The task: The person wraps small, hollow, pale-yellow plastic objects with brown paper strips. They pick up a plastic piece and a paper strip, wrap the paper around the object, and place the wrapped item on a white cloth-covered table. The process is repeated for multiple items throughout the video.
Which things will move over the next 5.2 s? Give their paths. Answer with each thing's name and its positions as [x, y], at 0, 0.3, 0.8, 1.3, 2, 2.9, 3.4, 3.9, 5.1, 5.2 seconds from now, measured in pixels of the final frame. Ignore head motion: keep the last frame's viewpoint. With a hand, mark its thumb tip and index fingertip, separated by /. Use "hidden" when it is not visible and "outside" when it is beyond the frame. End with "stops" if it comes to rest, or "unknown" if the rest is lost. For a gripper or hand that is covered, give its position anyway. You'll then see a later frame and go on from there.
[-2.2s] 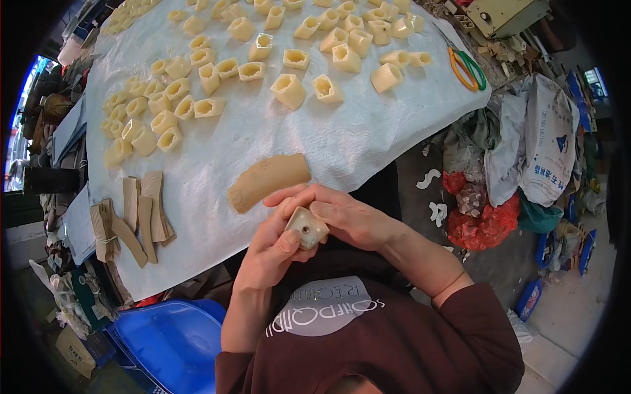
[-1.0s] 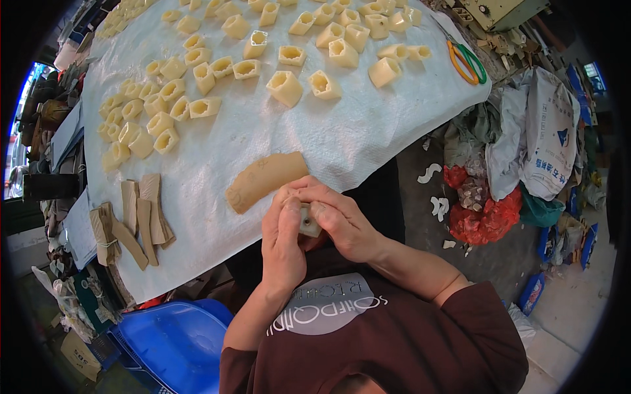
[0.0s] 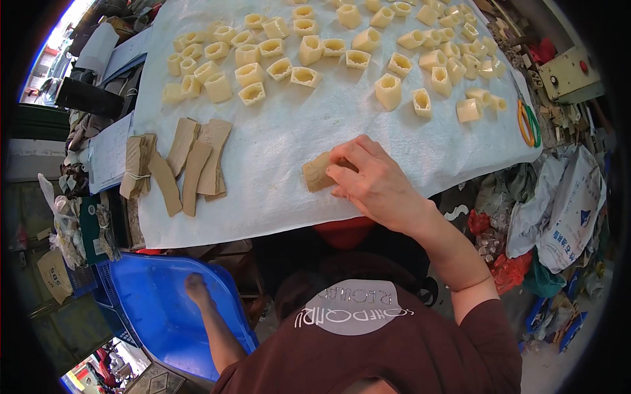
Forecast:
hollow pale-yellow plastic piece: [305, 77] [305, 77] [305, 77] [311, 78] [344, 209] [354, 228] [356, 227] [358, 220] [353, 223] [355, 228]
brown paper strip: [330, 168] [330, 168] [356, 147] [460, 150] [387, 224] [385, 233] [386, 232] [384, 220] [409, 203] [408, 204]
left hand: [197, 274]/[195, 273] [202, 274]/[196, 272] [317, 185]/[336, 167] [293, 88]/[310, 71] [339, 214]/[350, 188] [350, 237]/[361, 200] [365, 237]/[345, 178] [360, 221]/[366, 186] [359, 244]/[345, 203] [362, 249]/[349, 209]
right hand: [343, 187]/[341, 176] [346, 181]/[346, 174] [364, 153]/[365, 141] [455, 157]/[463, 135] [376, 230]/[382, 220] [376, 236]/[381, 227] [377, 232]/[380, 220] [376, 233]/[373, 213] [394, 213]/[391, 207] [391, 216]/[389, 210]

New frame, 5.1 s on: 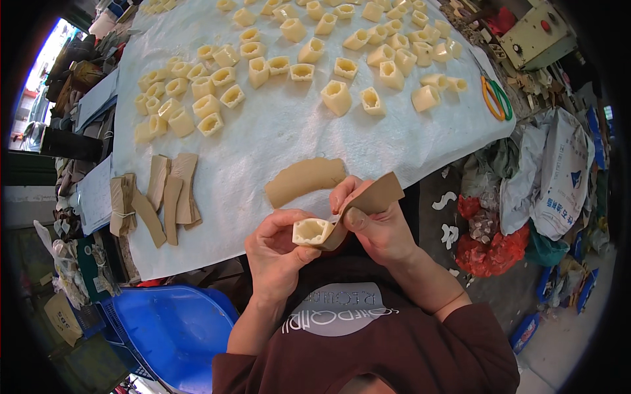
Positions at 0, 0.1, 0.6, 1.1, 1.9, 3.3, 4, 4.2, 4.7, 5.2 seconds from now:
hollow pale-yellow plastic piece: [314, 233] [315, 238] [327, 241] [321, 237] [319, 224] [324, 218] [318, 226] [319, 221] [322, 221] [326, 229]
brown paper strip: [363, 205] [362, 206] [363, 210] [348, 213] [348, 207] [334, 214] [320, 225] [320, 221] [322, 221] [326, 229]
left hand: [320, 252]/[304, 215] [323, 257]/[308, 220] [340, 254]/[314, 202] [343, 261]/[324, 218] [339, 239]/[319, 206] [340, 239]/[311, 192] [340, 240]/[312, 205] [343, 238]/[308, 212] [339, 233]/[306, 215] [344, 237]/[312, 224]
right hand: [348, 217]/[348, 212] [346, 220]/[346, 215] [351, 231]/[343, 225] [342, 223]/[349, 212] [353, 213]/[354, 201] [339, 225]/[350, 212] [329, 236]/[343, 223] [335, 232]/[345, 222] [335, 231]/[347, 220] [339, 226]/[342, 201]

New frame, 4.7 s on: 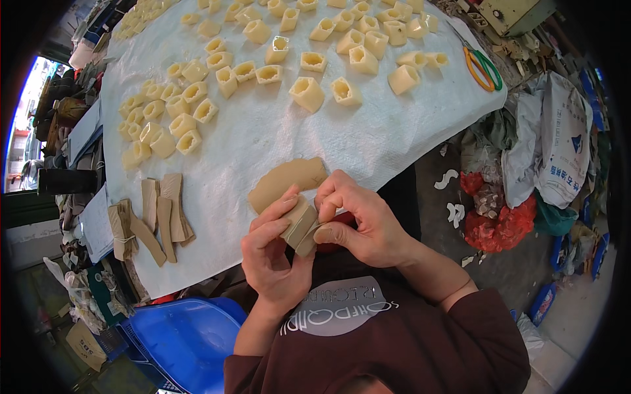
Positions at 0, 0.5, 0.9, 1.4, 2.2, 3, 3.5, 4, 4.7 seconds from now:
hollow pale-yellow plastic piece: [302, 226] [306, 233] [316, 238] [310, 227] [310, 216] [312, 219] [315, 223] [325, 224] [312, 227]
brown paper strip: [302, 226] [306, 233] [316, 238] [310, 227] [310, 216] [309, 219] [313, 223] [325, 224] [312, 227]
left hand: [323, 235]/[283, 223] [328, 239]/[290, 231] [345, 253]/[293, 240] [333, 224]/[292, 226] [332, 217]/[300, 218] [323, 239]/[291, 205] [319, 248]/[302, 196] [323, 255]/[328, 195] [310, 238]/[325, 215]
right hand: [316, 235]/[327, 222] [319, 229]/[321, 202] [335, 229]/[313, 190] [332, 212]/[307, 191] [321, 228]/[304, 190] [331, 230]/[307, 195] [363, 204]/[319, 177] [324, 245]/[305, 210] [325, 236]/[305, 219]

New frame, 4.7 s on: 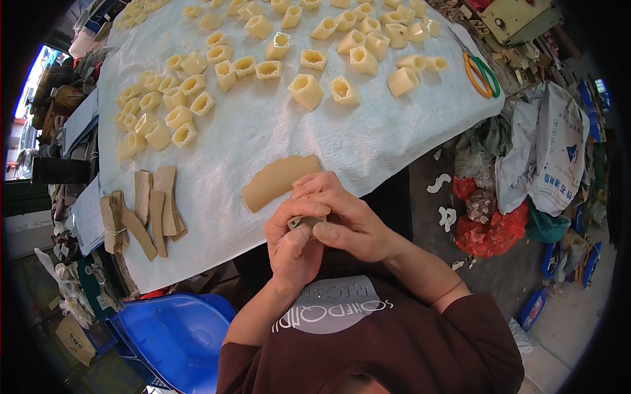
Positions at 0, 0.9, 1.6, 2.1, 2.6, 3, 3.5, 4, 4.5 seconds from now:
hollow pale-yellow plastic piece: [306, 225] [310, 222] [306, 224] [303, 208] [310, 197] [309, 208] [303, 212] [307, 206] [325, 237]
brown paper strip: [306, 225] [310, 220] [305, 222] [303, 208] [314, 196] [309, 207] [303, 211] [307, 206] [325, 237]
left hand: [304, 236]/[319, 212] [300, 208]/[300, 169] [285, 217]/[305, 185] [261, 206]/[292, 176] [312, 213]/[296, 168] [309, 219]/[306, 178] [290, 216]/[305, 188] [299, 215]/[303, 183] [317, 242]/[332, 217]
right hand: [319, 233]/[299, 216] [314, 232]/[302, 197] [312, 245]/[309, 204] [308, 231]/[305, 202] [323, 210]/[316, 173] [322, 211]/[319, 187] [320, 215]/[313, 195] [311, 220]/[315, 189] [322, 199]/[310, 205]

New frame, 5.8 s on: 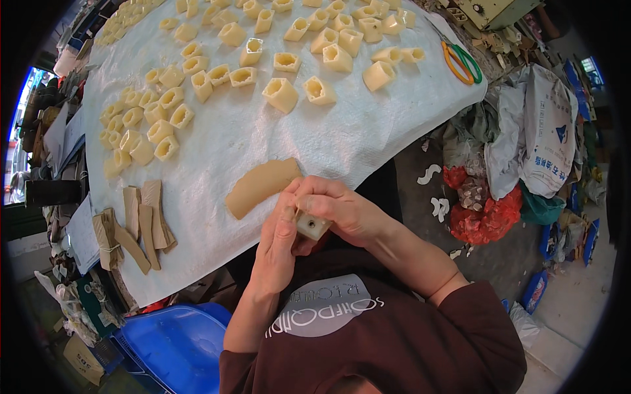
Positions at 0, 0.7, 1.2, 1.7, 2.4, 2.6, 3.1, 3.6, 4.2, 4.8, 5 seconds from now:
hollow pale-yellow plastic piece: [313, 224] [301, 211] [285, 219] [291, 218] hidden hidden hidden hidden hidden hidden hidden
brown paper strip: [313, 224] [301, 211] [285, 219] [291, 218] hidden hidden hidden hidden hidden hidden hidden
brown paper strip: [262, 184] [262, 184] [262, 184] [262, 184] [246, 195] [246, 193] [248, 181] [349, 108] [319, 160] [294, 234] [292, 239]
hollow pale-yellow plastic piece: [181, 116] [181, 116] [181, 116] [181, 116] [181, 116] [181, 116] [181, 116] [181, 116] [203, 126] [261, 237] [262, 241]
left hand: [282, 211]/[309, 194] [286, 204]/[296, 191] [304, 221]/[268, 190] [299, 220]/[278, 190] [216, 311]/[215, 307] [218, 310]/[212, 309] [174, 277]/[157, 269] [246, 208]/[248, 189] [209, 141]/[205, 115] [245, 237]/[265, 213] [243, 240]/[262, 219]
right hand: [305, 200]/[292, 215] [313, 204]/[286, 185] [305, 221]/[280, 195] [300, 203]/[283, 192] [268, 202]/[258, 189] [269, 197]/[266, 189] [267, 183]/[262, 181] [346, 117]/[347, 104] [324, 166]/[321, 139] [288, 240]/[298, 230] [286, 243]/[298, 233]

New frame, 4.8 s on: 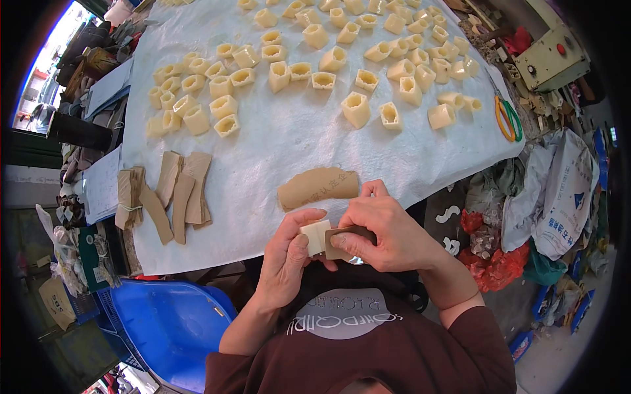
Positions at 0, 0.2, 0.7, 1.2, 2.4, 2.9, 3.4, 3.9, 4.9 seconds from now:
brown paper strip: [350, 241] [348, 246] [352, 243] [352, 244] [360, 216] [369, 215] [365, 215] [367, 216] [369, 227]
hollow pale-yellow plastic piece: [315, 237] [316, 241] [320, 244] [328, 246] [325, 223] [328, 247] [339, 248] [338, 238] [345, 239]
left hand: [301, 234]/[319, 215] [299, 237]/[316, 220] [311, 246]/[322, 229] [323, 249]/[330, 228] [330, 241]/[321, 224] [332, 265]/[325, 249] [341, 265]/[335, 251] [349, 260]/[337, 246] [357, 257]/[345, 224]
right hand: [340, 246]/[350, 238] [339, 248]/[350, 242] [345, 246]/[351, 241] [348, 243]/[349, 230] [331, 261]/[326, 228] [364, 230]/[361, 223] [359, 230]/[350, 222] [361, 232]/[361, 220] [371, 224]/[371, 219]

